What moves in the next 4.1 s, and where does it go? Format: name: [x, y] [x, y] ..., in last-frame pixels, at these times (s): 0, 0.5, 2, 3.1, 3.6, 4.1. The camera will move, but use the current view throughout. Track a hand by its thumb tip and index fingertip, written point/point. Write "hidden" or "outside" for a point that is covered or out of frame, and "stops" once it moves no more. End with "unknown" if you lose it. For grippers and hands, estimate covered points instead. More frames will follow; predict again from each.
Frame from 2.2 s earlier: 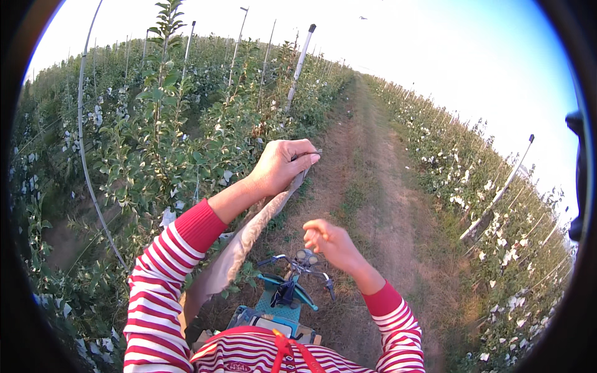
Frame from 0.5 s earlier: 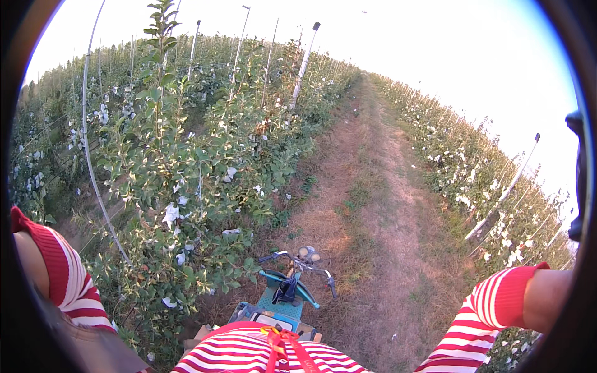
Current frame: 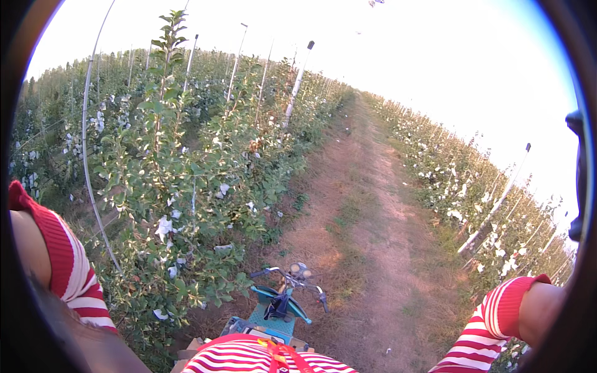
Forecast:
long grey-beige fabric strip: [93, 345] hidden [239, 66] [307, 93] [164, 28] [184, 34]
left hand: [186, 144]/[203, 97] [196, 108]/[217, 62] outside outside outside outside
right hand: [534, 238]/[522, 191] [534, 235]/[523, 192] [488, 47]/[474, 46] outside outside outside

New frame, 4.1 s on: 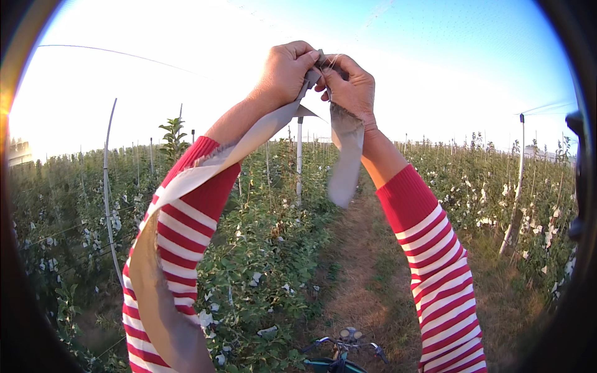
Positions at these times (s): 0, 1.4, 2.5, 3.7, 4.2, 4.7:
long grey-beige fabric strip: [201, 173] [210, 193] [164, 189] [209, 263] [272, 241] [300, 270]
thin mesh orchard netting: [336, 51] [348, 26] [330, 38] [325, 95] [330, 100] [324, 123]
left hand: [316, 54]/[319, 62] [295, 32]/[294, 33] [312, 70]/[309, 68] [308, 130]/[315, 124] [327, 114]/[329, 114] [328, 136]/[325, 142]
right hand: [320, 69]/[314, 63] [355, 60]/[352, 65] [350, 55]/[348, 54] [332, 113]/[324, 110] [337, 117]/[328, 113] [334, 134]/[329, 122]

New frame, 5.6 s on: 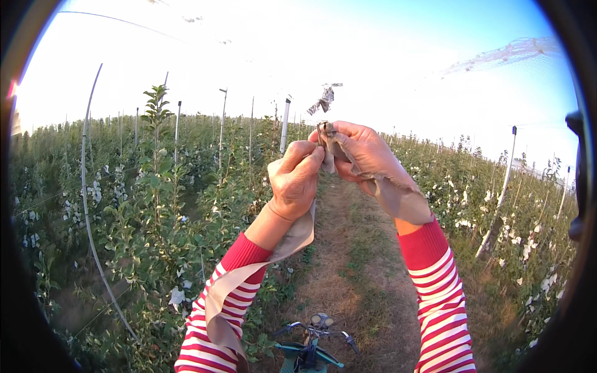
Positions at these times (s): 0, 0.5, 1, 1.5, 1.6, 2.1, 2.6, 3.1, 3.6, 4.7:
long grey-beige fabric strip: [275, 255] [274, 239] [281, 252] [266, 237] [266, 237] [251, 261] [248, 268] [211, 250] [231, 260] [194, 266]
thin mesh orchard netting: [325, 114] [334, 91] [327, 95] [324, 100] [325, 98] [314, 99] [289, 119] [287, 128] [305, 113] [305, 88]
left hand: [321, 153]/[329, 151] [327, 107]/[332, 104] [332, 114]/[330, 109] [325, 123]/[328, 116] [323, 125]/[326, 117] [316, 129]/[311, 121] [284, 138]/[282, 138] [273, 143]/[275, 152] [289, 138]/[287, 130] [271, 119]/[271, 130]
right hand: [329, 133]/[318, 141] [334, 113]/[332, 114] [338, 124]/[338, 119] [339, 135]/[339, 126] [342, 132]/[340, 123] [326, 117]/[324, 119] [297, 135]/[291, 134] [282, 159]/[274, 149] [302, 136]/[310, 132] outside

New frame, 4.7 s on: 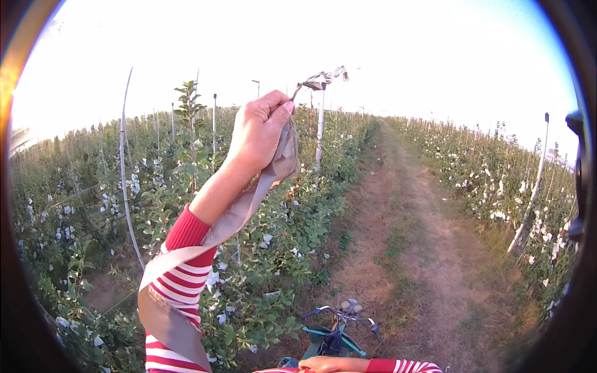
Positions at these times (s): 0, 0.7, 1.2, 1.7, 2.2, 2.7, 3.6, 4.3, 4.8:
long grey-beige fabric strip: [222, 230] [220, 233] [229, 235] [228, 229] [213, 249] [239, 285] [221, 288] [233, 323] [215, 324]
scissors with yellow and red handles: hidden [351, 289] [328, 178] [320, 158] [336, 240] hidden hidden hidden hidden
thin mesh orchard netting: [317, 76] [319, 83] [312, 88] [307, 83] hidden hidden hidden hidden hidden
left hand: [289, 105]/[290, 115] [287, 118]/[291, 127] [286, 131]/[291, 140] [288, 139]/[290, 147] [276, 159]/[280, 158] [306, 212]/[308, 215] [275, 216]/[274, 218] [306, 252]/[300, 227] [303, 248]/[292, 251]
right hand: [303, 372]/[300, 368] [349, 300]/[334, 288] [310, 181]/[313, 178] [294, 160]/[316, 165] [322, 249]/[324, 241] [317, 293]/[321, 287] [346, 252]/[340, 257] [340, 243]/[337, 234] [305, 259]/[305, 255]

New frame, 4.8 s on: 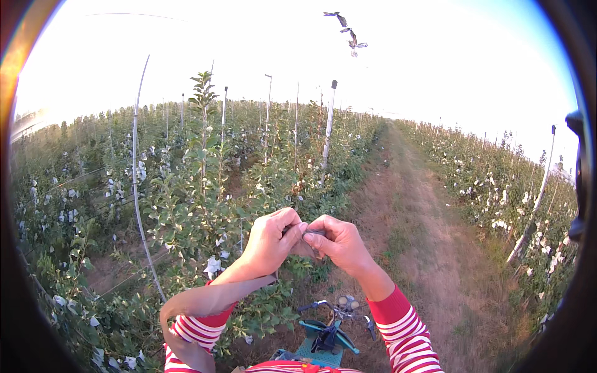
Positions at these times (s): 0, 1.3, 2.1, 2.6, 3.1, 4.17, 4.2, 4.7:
long grey-beige fabric strip: [219, 296] [136, 89] [143, 133] [151, 145] [151, 148] [130, 142] [125, 142] [114, 141]
left hand: [305, 225]/[295, 228] outside outside [280, 8]/[285, 1] [279, 4]/[276, 10] outside outside outside
right hand: [307, 236]/[307, 233] outside outside [295, 5]/outside [310, 23]/[312, 9] outside outside outside

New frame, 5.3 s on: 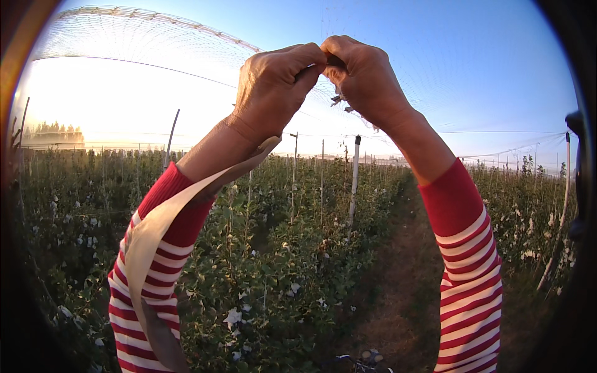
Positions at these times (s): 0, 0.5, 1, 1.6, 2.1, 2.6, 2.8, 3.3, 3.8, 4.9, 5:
long grey-beige fabric strip: [166, 213] [175, 214] [190, 221] [205, 248] [229, 262] [264, 298] [267, 295] [257, 264] [283, 287] [247, 250] [247, 250]
thin mesh orchard netting: [325, 35] [328, 53] [335, 59] [329, 69] [366, 100] [357, 146] [354, 148] [344, 142] [341, 152] [345, 112] [345, 112]
left hand: [321, 70]/[322, 65] [318, 78]/[318, 69] [318, 80]/[320, 78] [316, 107]/[310, 109] [331, 157]/[328, 162] [358, 212]/[360, 213] [343, 208]/[343, 209] [330, 156]/[334, 166] [329, 194]/[327, 212] [340, 132]/[346, 139] [340, 132]/[345, 140]
right hand: [326, 64]/[322, 61] [323, 91]/[320, 89] [328, 94]/[322, 90] [322, 107]/[320, 104] [368, 131]/[366, 118] [350, 177]/[351, 188] [343, 187]/[343, 196] [358, 177]/[351, 177] [360, 179]/[360, 180] [351, 159]/[354, 152] [349, 155]/[354, 146]

